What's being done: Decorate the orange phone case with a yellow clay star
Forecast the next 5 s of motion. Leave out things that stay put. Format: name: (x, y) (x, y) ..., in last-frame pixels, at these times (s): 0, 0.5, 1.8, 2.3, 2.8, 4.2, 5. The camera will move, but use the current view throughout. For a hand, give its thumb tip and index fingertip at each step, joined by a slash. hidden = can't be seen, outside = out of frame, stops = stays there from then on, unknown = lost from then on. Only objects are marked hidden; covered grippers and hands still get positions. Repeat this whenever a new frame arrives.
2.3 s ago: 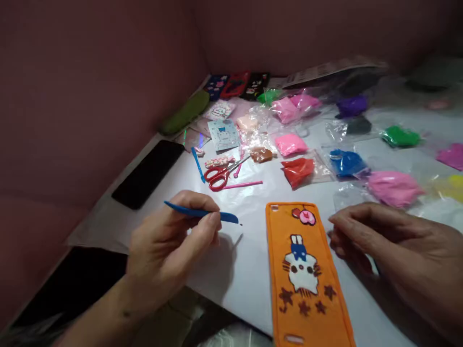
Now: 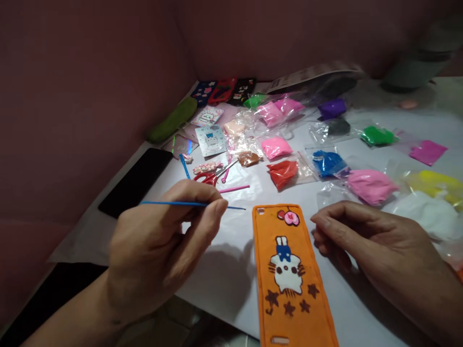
blue plastic sculpting knife: (194, 204) (274, 185) (275, 185) (274, 185) (275, 187) (265, 184) (250, 168)
left hand: (220, 201)/(219, 219) (288, 192)/(282, 206) (285, 194)/(278, 201) (288, 194)/(278, 201) (286, 193)/(278, 200) (279, 191)/(274, 200) (261, 170)/(249, 197)
right hand: (313, 217)/(315, 234) (312, 215)/(314, 233) (311, 213)/(315, 231) (310, 213)/(311, 229) (310, 214)/(310, 228) (315, 216)/(315, 230) (329, 207)/(325, 210)

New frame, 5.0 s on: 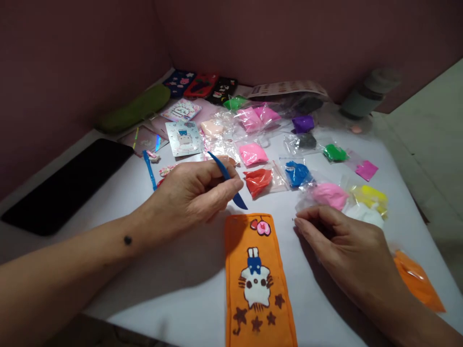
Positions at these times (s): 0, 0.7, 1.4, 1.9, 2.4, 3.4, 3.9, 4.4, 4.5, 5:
blue plastic sculpting knife: (228, 179) (215, 209) (222, 179) (227, 221) (230, 228) stops
orange decorated phone case: (256, 280) (256, 280) (260, 286) (258, 291) (258, 295) stops
left hand: (240, 182)/(225, 211) (233, 205)/(220, 231) (236, 181)/(216, 207) (240, 222)/(250, 230) (243, 228)/(255, 238) (243, 223)/(254, 238) (242, 224)/(252, 237) (244, 226)/(251, 237) (246, 228)/(249, 240) (266, 228)/(251, 237)
right hand: (298, 218)/(295, 220) (282, 238)/(275, 225) (279, 260)/(274, 226) (278, 261)/(259, 223) (280, 259)/(260, 221) stops

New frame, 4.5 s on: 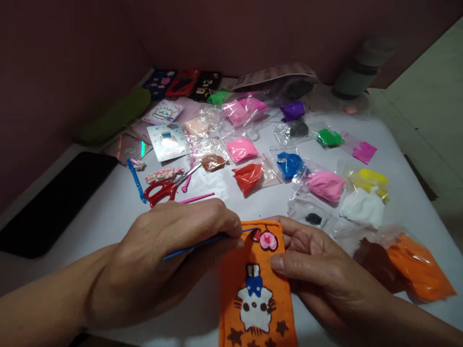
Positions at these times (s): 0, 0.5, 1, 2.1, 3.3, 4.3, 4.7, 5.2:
left hand: (227, 234)/(232, 246) (243, 235)/(234, 242) (245, 243)/(236, 247) (238, 233)/(235, 245) (236, 236)/(236, 246) (236, 240)/(234, 245) (227, 241)/(235, 247) (235, 233)/(234, 242)

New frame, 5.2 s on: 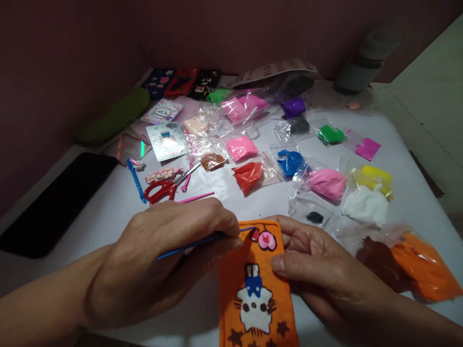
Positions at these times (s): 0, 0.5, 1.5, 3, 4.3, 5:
blue plastic sculpting knife: (206, 241) (206, 243) (202, 232) (211, 219) (219, 217) (220, 218)
left hand: (234, 233)/(233, 242) (232, 235)/(232, 247) (223, 231)/(229, 241) (233, 220)/(237, 225) (237, 222)/(238, 229) (238, 220)/(240, 231)
right hand: (265, 267)/(247, 226) (266, 270)/(247, 226) (269, 269)/(252, 224) (267, 252)/(259, 210) stops

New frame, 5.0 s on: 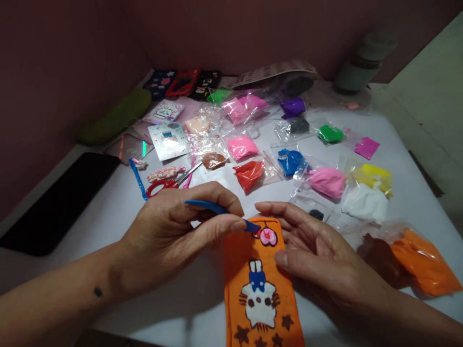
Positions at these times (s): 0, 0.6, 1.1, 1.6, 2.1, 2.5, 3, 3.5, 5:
blue plastic sculpting knife: (224, 211) (201, 183) (200, 184) (215, 211) (209, 215) (209, 216) (202, 230) stops
left hand: (240, 216)/(242, 227) (216, 185)/(216, 209) (218, 185)/(216, 204) (212, 211)/(220, 218) (202, 214)/(211, 216) (204, 208)/(209, 212) (221, 202)/(220, 211) (236, 207)/(234, 215) (268, 180)/(261, 189)
right hand: (269, 249)/(259, 210) (271, 250)/(261, 209) (271, 254)/(261, 208) (292, 239)/(286, 198) unknown

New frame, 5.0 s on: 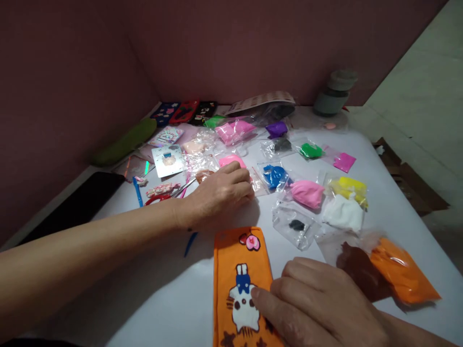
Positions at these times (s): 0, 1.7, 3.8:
left hand: (251, 193)/(247, 202) (222, 216)/(218, 217) (223, 215)/(220, 205)
right hand: (272, 309)/(252, 298) (287, 303)/(258, 292) (416, 188)/(399, 160)

